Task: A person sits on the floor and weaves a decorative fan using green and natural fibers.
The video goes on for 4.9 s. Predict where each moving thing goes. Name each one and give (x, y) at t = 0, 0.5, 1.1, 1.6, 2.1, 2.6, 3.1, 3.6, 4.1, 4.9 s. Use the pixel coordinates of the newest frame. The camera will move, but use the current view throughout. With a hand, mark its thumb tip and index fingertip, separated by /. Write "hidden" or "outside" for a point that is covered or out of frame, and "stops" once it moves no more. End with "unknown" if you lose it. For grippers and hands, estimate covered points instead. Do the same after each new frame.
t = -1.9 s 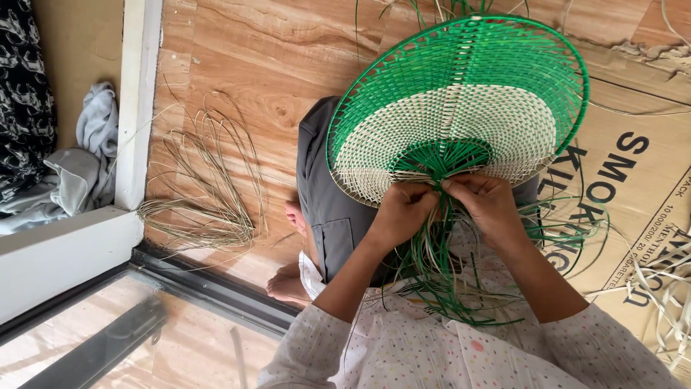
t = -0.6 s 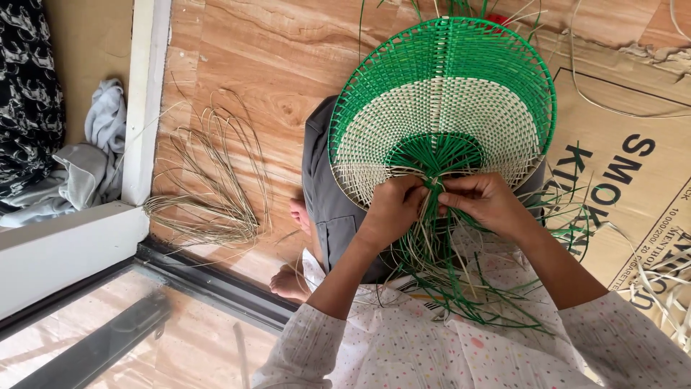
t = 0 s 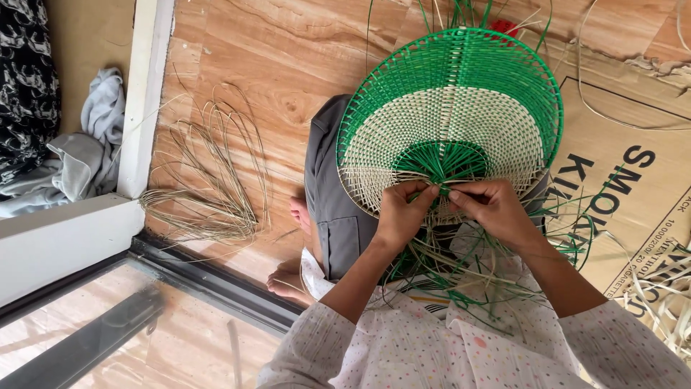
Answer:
green and cream woven fan: (449, 122) (462, 119) (462, 69) (415, 65) (403, 136) (397, 118) (400, 102) stops
left hand: (432, 184)/(436, 189) (436, 186)/(442, 185) (417, 152)/(423, 146) (384, 151)/(388, 148) (356, 236)/(363, 230) (350, 166)/(354, 162) (384, 141)/(383, 151) (391, 150)/(391, 157) (386, 154)/(389, 160) (387, 155)/(388, 156)
right hand: (452, 192)/(443, 187) (453, 191)/(444, 194) (435, 153)/(433, 155) (397, 160)/(399, 159) (402, 148)/(408, 147) (393, 148)/(405, 146) (394, 143)/(403, 144) (393, 142)/(400, 144) (395, 156)/(397, 154) (397, 144)/(399, 151)

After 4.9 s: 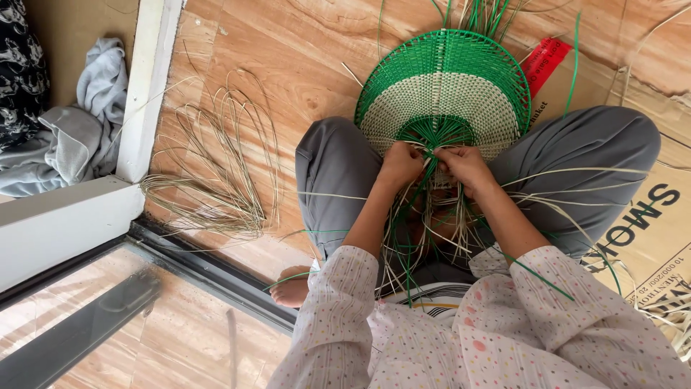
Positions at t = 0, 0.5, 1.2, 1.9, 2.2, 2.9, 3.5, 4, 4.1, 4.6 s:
left hand: (420, 157)/(420, 158) (419, 158)/(417, 163) (430, 150)/(428, 163) (434, 150)/(434, 156) (433, 157)/(431, 164) (434, 158)/(430, 159) (429, 164)/(425, 158) (430, 154)/(423, 163) (427, 155)/(425, 162) (427, 153)/(424, 156)

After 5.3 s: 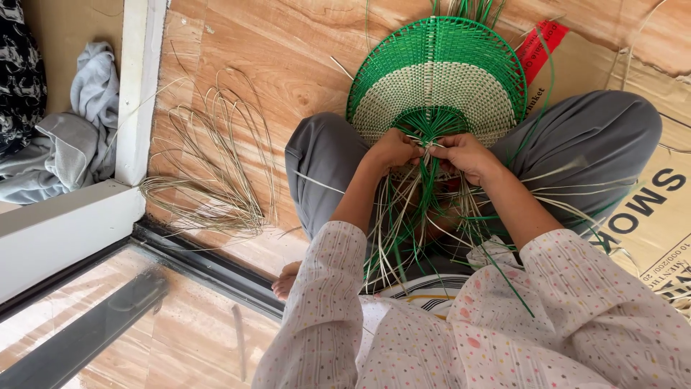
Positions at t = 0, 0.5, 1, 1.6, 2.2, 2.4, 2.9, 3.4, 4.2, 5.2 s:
left hand: (422, 149)/(418, 155) (416, 151)/(414, 151) (423, 151)/(419, 153) (420, 152)/(420, 157) (421, 148)/(420, 158) (426, 146)/(424, 153) (440, 150)/(429, 164) (410, 144)/(420, 161) (431, 143)/(431, 153) (426, 150)/(429, 150)

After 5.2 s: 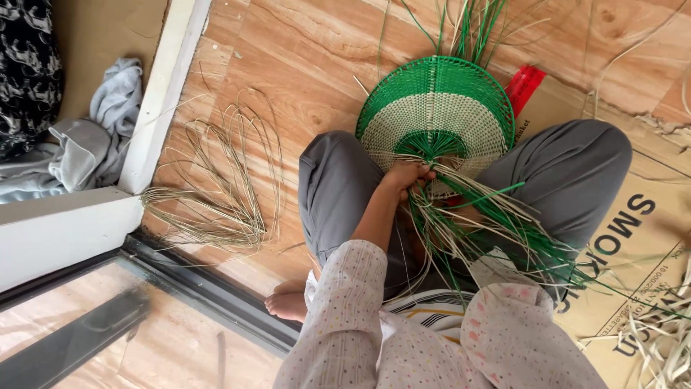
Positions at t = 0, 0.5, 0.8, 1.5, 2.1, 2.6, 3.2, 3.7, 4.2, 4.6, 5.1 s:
left hand: (428, 168)/(429, 170) (424, 171)/(421, 170) (419, 170)/(421, 171) (409, 168)/(412, 172) (417, 173)/(413, 174) (409, 168)/(404, 174) (410, 166)/(409, 178) (426, 169)/(421, 181) (429, 166)/(414, 177) (422, 164)/(418, 172) (420, 164)/(419, 166)

